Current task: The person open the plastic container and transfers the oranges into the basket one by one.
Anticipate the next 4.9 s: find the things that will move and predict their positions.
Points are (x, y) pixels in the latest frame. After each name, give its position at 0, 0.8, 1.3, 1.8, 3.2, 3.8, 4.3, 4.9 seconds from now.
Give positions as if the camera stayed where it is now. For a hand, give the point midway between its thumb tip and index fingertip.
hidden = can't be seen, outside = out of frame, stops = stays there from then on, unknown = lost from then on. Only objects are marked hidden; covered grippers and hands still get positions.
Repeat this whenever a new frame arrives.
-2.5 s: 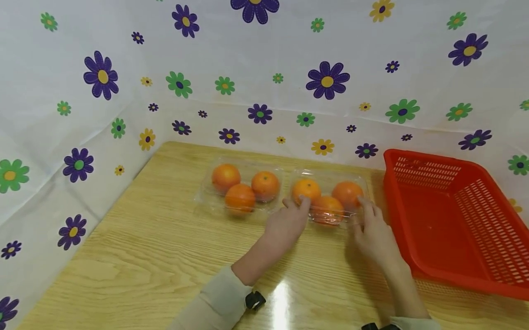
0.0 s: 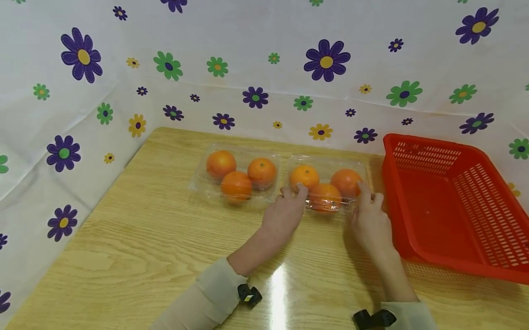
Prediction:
right hand: (345, 194) (344, 193) (342, 192) (345, 194) (345, 183) (357, 165) (355, 156) (356, 148)

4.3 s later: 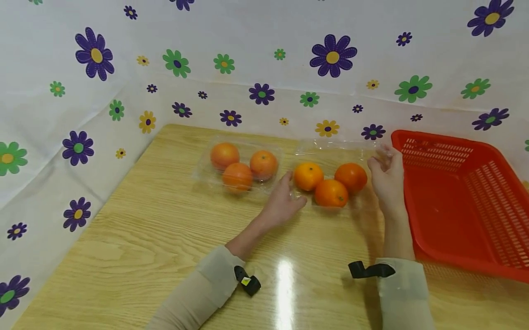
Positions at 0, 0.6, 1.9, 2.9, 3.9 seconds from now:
clear plastic clamshell container: (332, 176) (334, 177) (330, 187) stops
right hand: (361, 152) (362, 145) (348, 164) (349, 167) (338, 173)

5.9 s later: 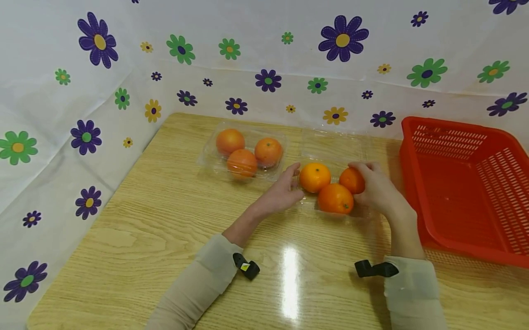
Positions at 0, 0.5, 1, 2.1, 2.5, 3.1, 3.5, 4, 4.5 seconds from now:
orange: (355, 180) (352, 181) (353, 180) (361, 162) (361, 160) (379, 159) (411, 149) (456, 159) (462, 175)
right hand: (336, 181) (334, 181) (337, 181) (337, 165) (337, 165) (354, 168) (381, 159) (423, 167) (424, 178)

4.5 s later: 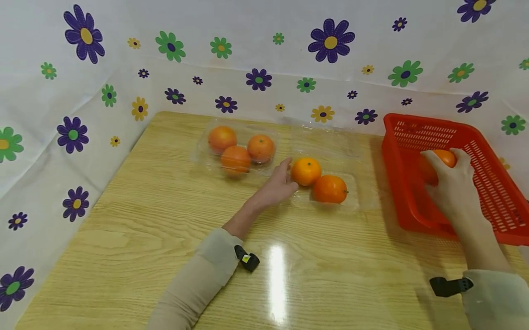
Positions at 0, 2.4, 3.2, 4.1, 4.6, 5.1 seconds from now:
orange: (437, 166) (420, 191) (418, 189) (423, 195) stops
right hand: (405, 170) (398, 184) (397, 180) (404, 164) (405, 161) (393, 153)

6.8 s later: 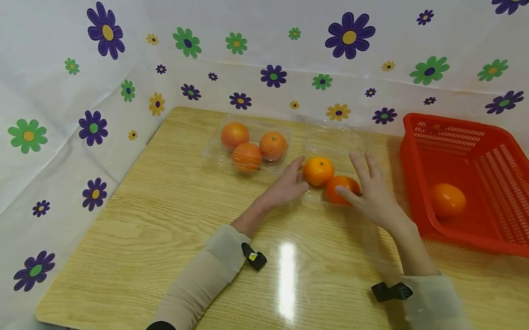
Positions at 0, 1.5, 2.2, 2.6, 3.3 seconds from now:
orange: (342, 190) (340, 190) (345, 185) (348, 181) (349, 178)
right hand: (331, 170) (322, 182) (326, 178) stops

